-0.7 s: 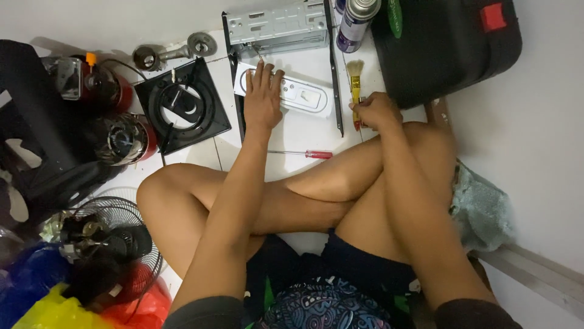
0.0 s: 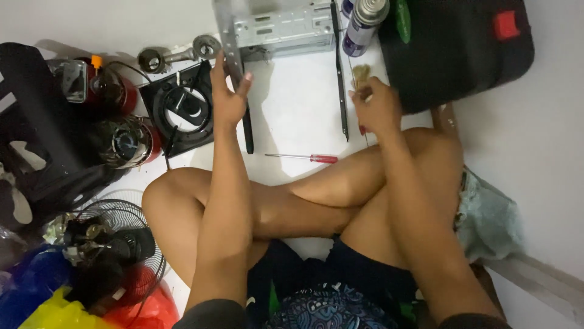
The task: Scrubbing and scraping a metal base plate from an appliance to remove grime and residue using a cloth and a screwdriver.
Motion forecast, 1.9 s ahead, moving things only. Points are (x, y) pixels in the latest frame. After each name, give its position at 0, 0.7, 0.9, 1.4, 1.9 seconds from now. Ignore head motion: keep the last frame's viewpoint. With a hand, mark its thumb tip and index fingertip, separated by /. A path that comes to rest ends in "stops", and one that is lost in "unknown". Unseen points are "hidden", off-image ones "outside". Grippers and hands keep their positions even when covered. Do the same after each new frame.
silver metal base plate: (229, 41) (215, 47) (215, 50) (213, 52) (201, 45)
thin black wire: hidden (239, 82) (240, 81) (247, 73) (264, 89)
left hand: (250, 76)/(222, 52) (208, 64)/(234, 61) (208, 64)/(236, 62) (205, 71)/(233, 62) (200, 66)/(224, 55)
right hand: (355, 95)/(362, 96) (244, 91)/(237, 79) (241, 87)/(238, 79) (251, 79)/(248, 74) (284, 74)/(287, 72)

